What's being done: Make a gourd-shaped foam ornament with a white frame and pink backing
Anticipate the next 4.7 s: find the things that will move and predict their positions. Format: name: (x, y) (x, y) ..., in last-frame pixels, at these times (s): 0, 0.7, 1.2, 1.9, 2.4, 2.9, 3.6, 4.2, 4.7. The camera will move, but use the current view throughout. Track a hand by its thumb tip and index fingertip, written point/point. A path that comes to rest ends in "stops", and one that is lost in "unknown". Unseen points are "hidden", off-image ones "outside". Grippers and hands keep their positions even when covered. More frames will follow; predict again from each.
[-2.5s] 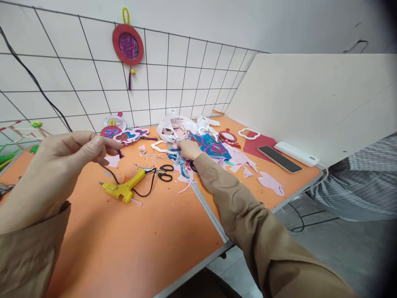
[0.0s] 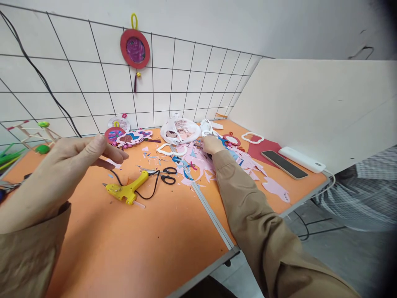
pink gourd-shaped foam sheet: hidden (182, 152) (187, 153) (191, 133) (151, 151) (148, 153) (146, 152) (147, 151) (152, 157)
white gourd-shaped foam frame: (170, 150) (170, 150) (177, 147) (188, 136) (144, 152) (144, 158) (145, 157) (156, 149) (163, 156)
right hand: (199, 149)/(199, 143) (184, 160)/(189, 152) (196, 157)/(195, 156) (196, 133)/(193, 131) (162, 156)/(160, 155) (157, 157)/(158, 158) (162, 148)/(163, 150) (199, 124)/(200, 120) (176, 145)/(164, 135)

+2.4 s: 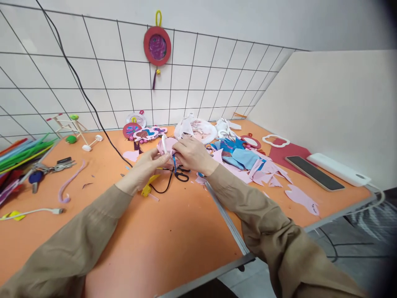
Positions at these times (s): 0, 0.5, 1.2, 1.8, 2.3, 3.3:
pink gourd-shaped foam sheet: (167, 147) (164, 149) (163, 147) (164, 146) (168, 152) (151, 131)
white gourd-shaped foam frame: (165, 146) (166, 151) (166, 151) (175, 144) (182, 151) (208, 152)
left hand: (174, 154)/(174, 151) (165, 149)/(166, 155) (158, 149)/(162, 152) (156, 149)/(157, 150) (163, 153)/(163, 156) (137, 136)/(137, 131)
right hand: (177, 152)/(175, 152) (173, 153)/(173, 153) (179, 144)/(180, 146) (218, 121)/(219, 117) (193, 142)/(181, 131) (177, 196)/(177, 201)

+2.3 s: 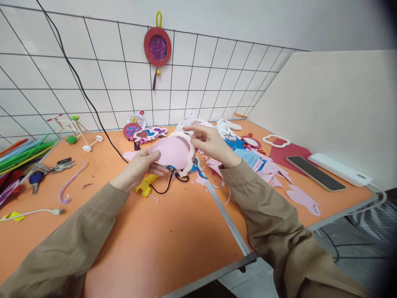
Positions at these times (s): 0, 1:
pink gourd-shaped foam sheet: (169, 152) (151, 131)
white gourd-shaped foam frame: (182, 151) (209, 152)
left hand: (164, 153)/(163, 156) (137, 136)/(138, 131)
right hand: (193, 142)/(181, 131) (177, 196)/(177, 202)

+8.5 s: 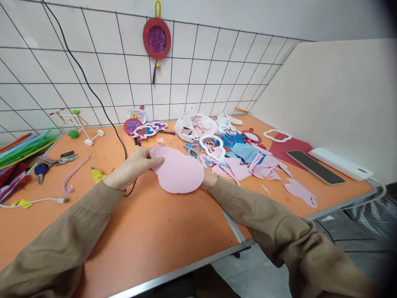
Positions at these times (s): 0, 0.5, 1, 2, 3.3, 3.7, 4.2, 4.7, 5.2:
pink gourd-shaped foam sheet: (177, 171) (169, 190) (165, 195) (165, 199) (168, 202) (166, 196) (166, 195) (165, 193) (163, 192)
left hand: (169, 162)/(165, 164) (165, 176)/(157, 185) (159, 190)/(158, 194) (156, 190)/(156, 196) (162, 195)/(162, 192) (161, 195)/(160, 194) (157, 192)/(153, 200) (157, 191)/(151, 202) (157, 190)/(148, 203)
right hand: (176, 162)/(172, 160) (174, 177)/(170, 177) (170, 185)/(172, 186) (170, 188)/(172, 190) (169, 188)/(178, 192) (173, 184)/(178, 189) (179, 175)/(177, 185) (174, 178)/(182, 184) (174, 178)/(179, 182)

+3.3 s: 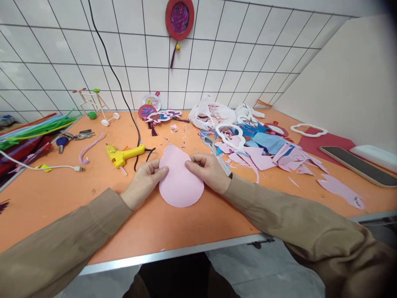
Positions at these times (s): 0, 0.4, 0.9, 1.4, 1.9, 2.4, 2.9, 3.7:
pink gourd-shaped foam sheet: (181, 177) (179, 171) (179, 170) (179, 169) (176, 168) (176, 167) (177, 168) (179, 176)
white gourd-shaped foam frame: (230, 136) (230, 136) (230, 136) (230, 136) (230, 136) (227, 133) (239, 120) (185, 172)
left hand: (176, 167)/(174, 169) (174, 167)/(173, 170) (170, 163)/(165, 175) (170, 163)/(163, 177) (171, 163)/(160, 177) (169, 162)/(162, 176) (172, 163)/(164, 175) (175, 167)/(167, 178)
right hand: (183, 163)/(191, 171) (187, 159)/(191, 167) (195, 149)/(191, 163) (189, 154)/(196, 163) (188, 156)/(193, 162) (230, 128)/(233, 128) (239, 116)/(236, 107) (176, 161)/(170, 166)

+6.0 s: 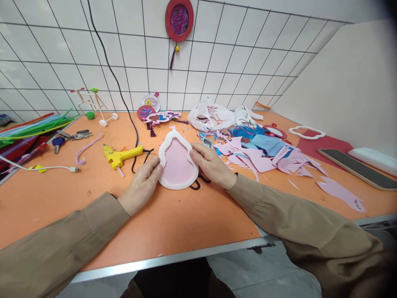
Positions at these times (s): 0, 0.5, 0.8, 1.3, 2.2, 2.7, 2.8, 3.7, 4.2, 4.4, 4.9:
pink gourd-shaped foam sheet: (177, 162) (176, 160) (171, 158) (174, 159) (173, 165) (172, 167) (171, 167) (162, 155) (163, 151) (162, 152) (170, 160)
white gourd-shaped foam frame: (177, 160) (175, 158) (171, 157) (174, 158) (173, 163) (172, 166) (171, 166) (162, 154) (162, 150) (162, 151) (170, 159)
left hand: (167, 167)/(162, 174) (165, 162)/(162, 171) (162, 159)/(161, 166) (166, 160)/(163, 167) (166, 163)/(168, 170) (167, 162)/(169, 170) (167, 162)/(168, 170) (155, 152)/(160, 156) (156, 152)/(166, 153) (161, 156)/(169, 157) (169, 163)/(168, 171)
right hand: (188, 150)/(191, 158) (184, 145)/(193, 155) (179, 148)/(184, 155) (182, 149)/(185, 156) (181, 154)/(182, 160) (179, 157)/(178, 161) (179, 157)/(178, 161) (178, 161)/(175, 156) (177, 158)/(177, 159) (177, 158)/(178, 158) (182, 153)/(182, 158)

